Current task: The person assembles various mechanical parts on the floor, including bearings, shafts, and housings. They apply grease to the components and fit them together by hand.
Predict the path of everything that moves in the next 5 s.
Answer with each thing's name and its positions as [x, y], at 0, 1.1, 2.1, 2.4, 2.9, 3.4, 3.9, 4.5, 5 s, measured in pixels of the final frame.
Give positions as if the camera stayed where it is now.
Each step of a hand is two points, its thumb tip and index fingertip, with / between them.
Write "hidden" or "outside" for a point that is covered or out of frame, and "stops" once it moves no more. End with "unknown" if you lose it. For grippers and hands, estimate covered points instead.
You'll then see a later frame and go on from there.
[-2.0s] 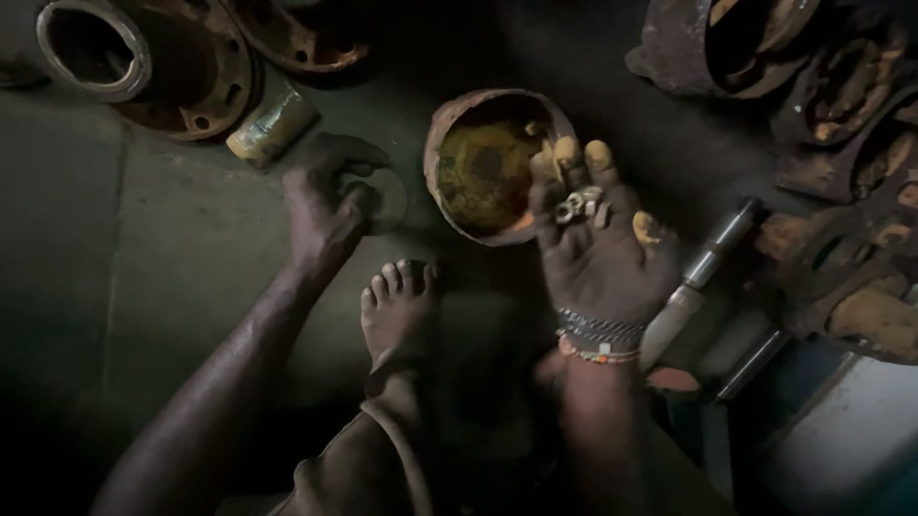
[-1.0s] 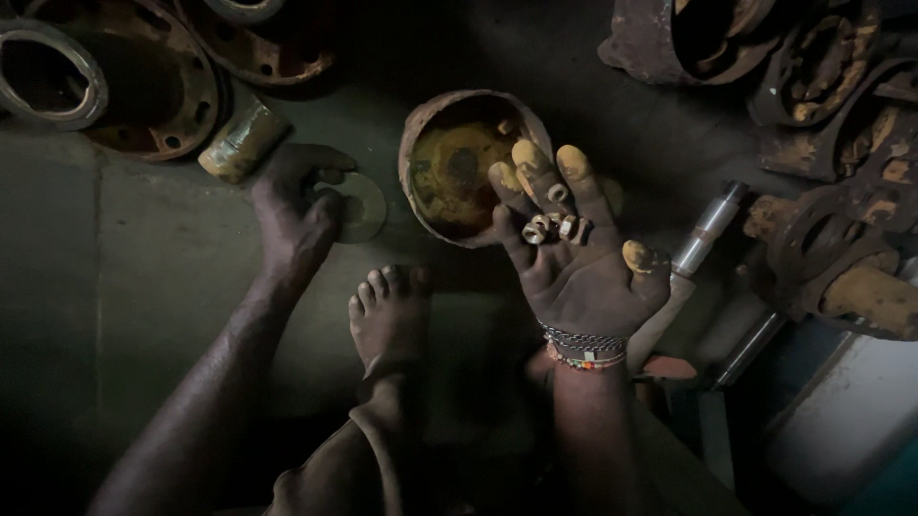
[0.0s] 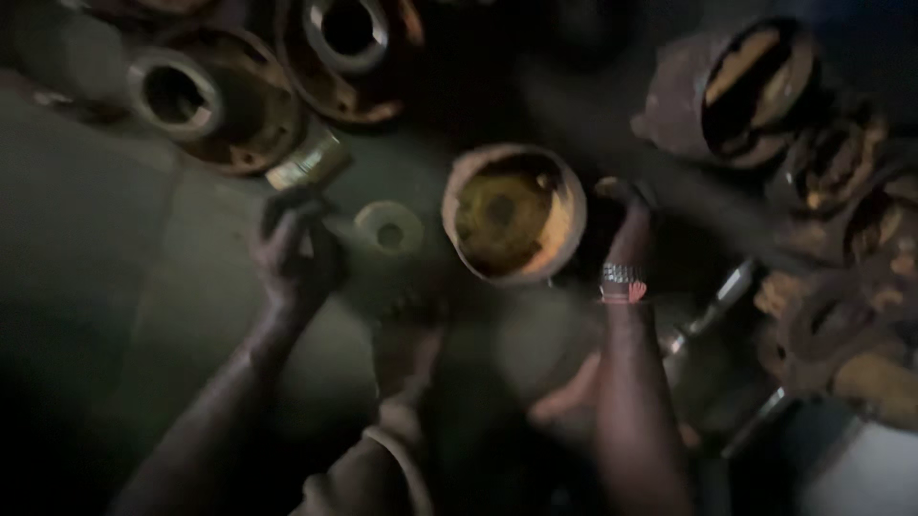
left hand: [312, 226]/[324, 217] [79, 103]/[12, 104] [92, 83]/[3, 83] [96, 92]/[7, 86] [98, 100]/[10, 80] [109, 101]/[15, 78] stops
right hand: [626, 188]/[606, 182] outside outside outside outside outside outside outside outside

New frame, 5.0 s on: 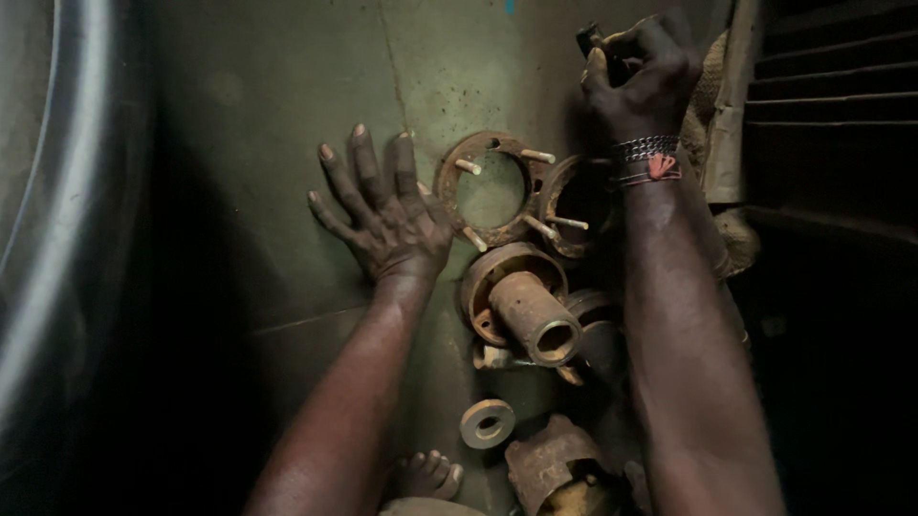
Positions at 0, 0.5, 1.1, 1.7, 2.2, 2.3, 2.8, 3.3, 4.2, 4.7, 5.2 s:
right hand: [597, 53]/[614, 48] [635, 38]/[650, 28] [609, 38]/[631, 25] [604, 44]/[615, 33] [604, 51]/[615, 42] [605, 48]/[614, 39] [585, 62]/[623, 18] [584, 66]/[628, 14] [583, 43]/[604, 31] [568, 59]/[628, 5] [667, 178]/[688, 158]

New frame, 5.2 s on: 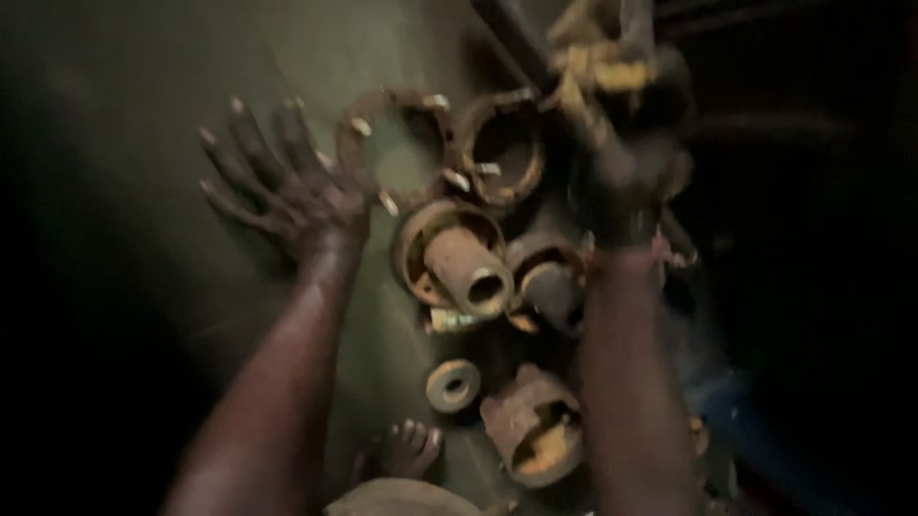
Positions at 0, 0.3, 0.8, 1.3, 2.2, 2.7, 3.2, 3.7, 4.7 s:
rusty bowl-shaped housing: [535, 426] [535, 426] [535, 426] [535, 426] [505, 401] [499, 396] [507, 403] [490, 379] [499, 392]
left hand: [349, 147]/[284, 104] [405, 295]/[381, 267] [395, 414]/[386, 401] [391, 424]/[399, 413] [457, 402]/[458, 383] [444, 386]/[443, 355] [464, 407]/[465, 383] [446, 381]/[442, 364] [475, 409]/[468, 376]
right hand: [573, 97]/[587, 71] [664, 457]/[673, 435] outside/[566, 513] [521, 504]/[522, 500] [480, 427]/[501, 419] [476, 426]/[506, 419] [489, 427]/[508, 411] [468, 405]/[459, 403] [473, 407]/[450, 411]

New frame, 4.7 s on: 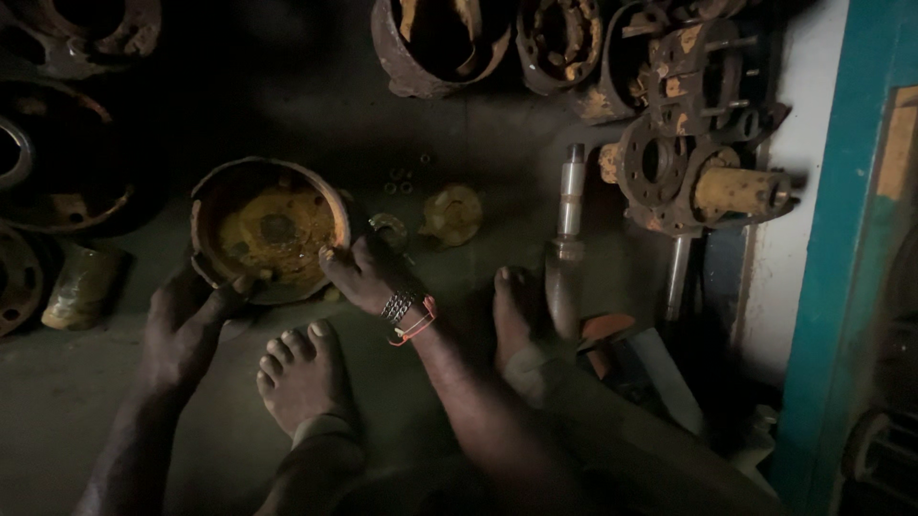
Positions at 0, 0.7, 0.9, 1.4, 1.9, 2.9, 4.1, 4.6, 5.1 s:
rusty bowl-shaped housing: [271, 231] [269, 231] [268, 228] [270, 228] [272, 228] [288, 222] [302, 212] stops
left hand: [240, 280]/[240, 259] [239, 281]/[237, 259] [239, 280]/[220, 261] [240, 278]/[230, 251] [239, 280]/[232, 253] [253, 275]/[228, 234] [265, 267]/[218, 215] stops
right hand: [317, 256]/[343, 272] [323, 253]/[348, 261] [318, 253]/[347, 257] [315, 248]/[346, 270] [319, 249]/[334, 231] [335, 237]/[327, 213] [361, 219]/[377, 218] [362, 221]/[375, 215] [365, 221]/[378, 222]

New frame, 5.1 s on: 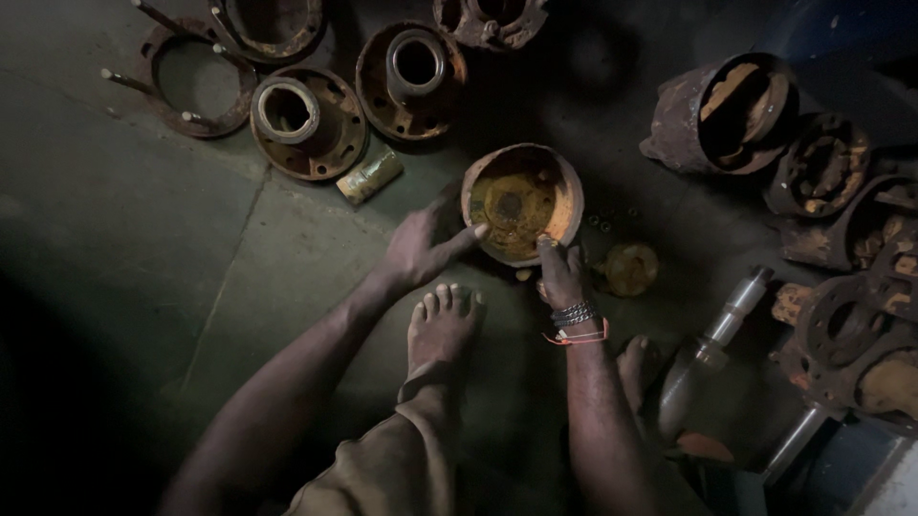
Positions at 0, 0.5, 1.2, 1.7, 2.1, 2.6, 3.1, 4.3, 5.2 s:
flanged hub with bright-rimmed tube: [304, 120] [302, 122] [299, 158] [292, 219] stops
dark flanged hub with yellow underside: [412, 79] [412, 79] [412, 79] [401, 76] [393, 74] [327, 92] [307, 97] [384, 91] [397, 88]
left hand: [480, 232]/[460, 179] [322, 106]/[272, 82] [323, 144]/[329, 121] [438, 89]/[466, 26] [416, 83]/[417, 36] [295, 116]/[294, 49] [282, 133]/[285, 63] [383, 124]/[385, 120] [399, 64]/[420, 88]
right hand: [544, 237]/[546, 244] [548, 234]/[541, 235] [546, 233]/[557, 233] [545, 236]/[539, 253] [546, 229]/[540, 227] [541, 236]/[537, 240] [544, 239]/[543, 244] [541, 240]/[545, 237] [613, 248]/[641, 214]

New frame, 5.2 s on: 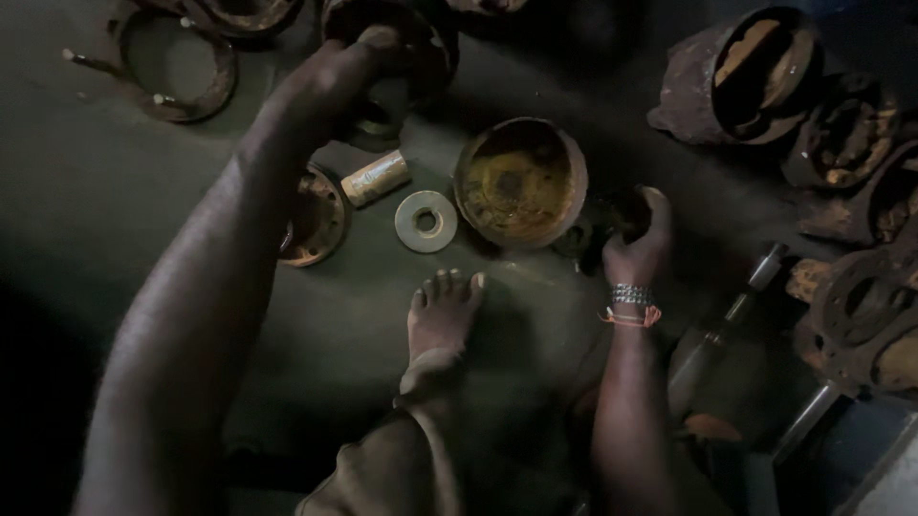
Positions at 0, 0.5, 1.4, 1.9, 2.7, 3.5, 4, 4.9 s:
rusty bowl-shaped housing: [521, 183] [522, 181] [528, 147] [528, 147] [529, 160] [480, 189] [484, 201] [478, 205]
dark flanged hub with yellow underside: [384, 60] [390, 42] [389, 70] [469, 204] [622, 293] [640, 295] [617, 283] [537, 252]
left hand: [385, 34]/[410, 60] [385, 25]/[409, 54] [419, 99]/[402, 113] [475, 265]/[437, 177] [494, 151]/[519, 87] [498, 196]/[502, 171] [508, 220]/[509, 163] [454, 185]/[447, 119]
right hand: [618, 224]/[648, 189] [501, 227]/[553, 177] [490, 238]/[510, 201] [474, 279]/[483, 227] [626, 286]/[663, 260] [631, 292]/[664, 265] [605, 297]/[631, 269] [498, 271]/[542, 223]

